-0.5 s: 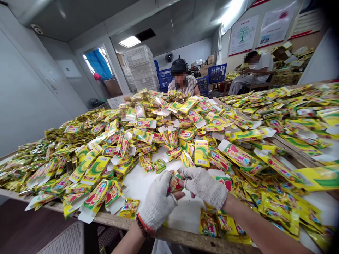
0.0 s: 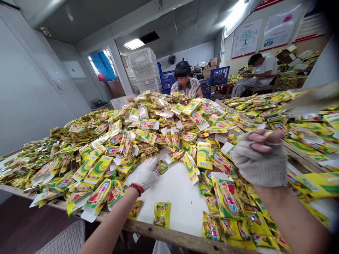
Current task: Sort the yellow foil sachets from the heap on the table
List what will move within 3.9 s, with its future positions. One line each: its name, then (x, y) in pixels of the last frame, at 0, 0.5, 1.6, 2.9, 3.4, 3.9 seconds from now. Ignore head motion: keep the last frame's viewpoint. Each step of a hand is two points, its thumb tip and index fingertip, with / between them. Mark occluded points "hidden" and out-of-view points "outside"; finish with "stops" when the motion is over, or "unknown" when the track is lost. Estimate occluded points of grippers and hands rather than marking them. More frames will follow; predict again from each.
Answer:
yellow-green watermelon carton: hidden hidden hidden (183, 170) (183, 176) (188, 183)
green and yellow foil sachets: (162, 167) (178, 189) (181, 180) (205, 159) (202, 164) (205, 175)
left hand: (160, 167)/(163, 161) (170, 188)/(170, 180) (175, 181)/(167, 183) (183, 181)/(188, 172) (186, 188)/(180, 174) (183, 198)/(187, 176)
right hand: (259, 134)/(230, 151) (183, 193)/(178, 183) (185, 173)/(188, 174) (201, 155)/(201, 154) (196, 162)/(198, 159) (203, 169)/(200, 168)

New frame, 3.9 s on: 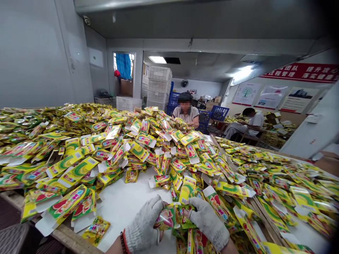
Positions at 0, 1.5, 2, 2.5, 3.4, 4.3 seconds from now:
yellow-green watermelon carton: (166, 218) (165, 213) (168, 218) (165, 204) (165, 202) (155, 220)
left hand: (157, 235)/(167, 209) (161, 225)/(162, 201) (157, 230)/(167, 206) (167, 212)/(160, 194) (163, 203)/(156, 189) (159, 200)/(168, 215)

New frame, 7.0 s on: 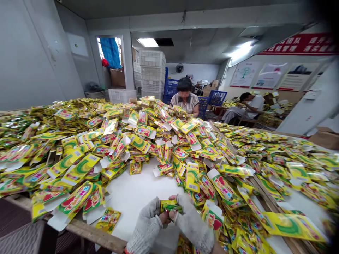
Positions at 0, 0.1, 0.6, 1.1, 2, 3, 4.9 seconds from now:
yellow-green watermelon carton: (192, 177) (192, 177) (189, 175) (172, 204) (174, 209) (246, 173) hidden
green and yellow foil sachets: (170, 206) (174, 204) (216, 182) (190, 193) hidden hidden hidden
left hand: (172, 210)/(168, 209) (175, 207)/(171, 208) (186, 183)/(189, 179) (169, 214)/(168, 198) (172, 217)/(172, 201) (167, 200)/(167, 199) (174, 181)/(174, 183)

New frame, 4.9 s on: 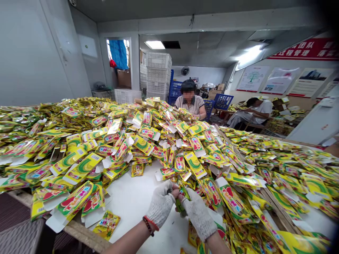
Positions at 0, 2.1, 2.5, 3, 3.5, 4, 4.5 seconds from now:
yellow-green watermelon carton: (166, 173) (173, 209) (175, 208) (175, 202) (182, 200) hidden hidden
green and yellow foil sachets: (181, 198) (186, 208) (186, 207) hidden hidden hidden hidden
green and yellow foil sachets: hidden (179, 226) (179, 226) (179, 226) (179, 226) (179, 226) (181, 196)
left hand: (178, 188)/(177, 189) (164, 220)/(172, 203) (163, 217)/(171, 197) (164, 213)/(172, 192) (185, 202)/(180, 201) (169, 181)/(170, 177) (180, 192)/(178, 192)
right hand: (179, 194)/(178, 190) (186, 203)/(186, 205) (186, 200)/(183, 198) (183, 205)/(180, 207) (185, 202)/(192, 211) (198, 201)/(192, 201) (186, 196)/(189, 196)

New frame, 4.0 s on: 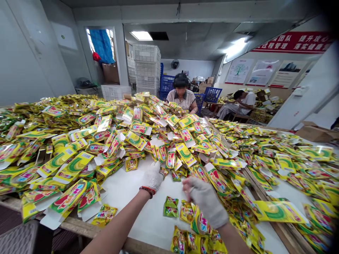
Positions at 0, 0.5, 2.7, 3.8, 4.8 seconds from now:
yellow-green watermelon carton: (161, 153) (161, 153) (163, 191) (165, 196) hidden
green and yellow foil sachets: (171, 207) (172, 182) (175, 185) hidden hidden
left hand: (162, 171)/(163, 168) (172, 180)/(170, 181) (160, 197)/(165, 184) (164, 201)/(167, 185) (168, 188)/(169, 189)
right hand: (187, 185)/(183, 186) (177, 183)/(180, 183) (175, 189)/(175, 186) (167, 198)/(168, 203) unknown

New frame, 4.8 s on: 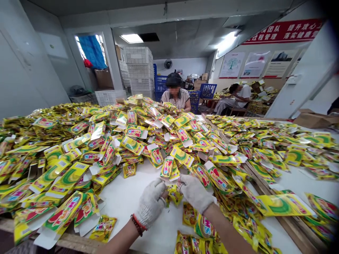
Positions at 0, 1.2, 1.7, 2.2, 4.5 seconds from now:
yellow-green watermelon carton: (156, 155) (156, 155) (156, 162) (155, 193) hidden
yellow foil sachets: (173, 193) (172, 185) (182, 177) (173, 183) hidden
left hand: (168, 191)/(169, 193) (167, 179)/(162, 181) (155, 166)/(152, 169) (152, 201)/(153, 188) (171, 196)/(173, 188)

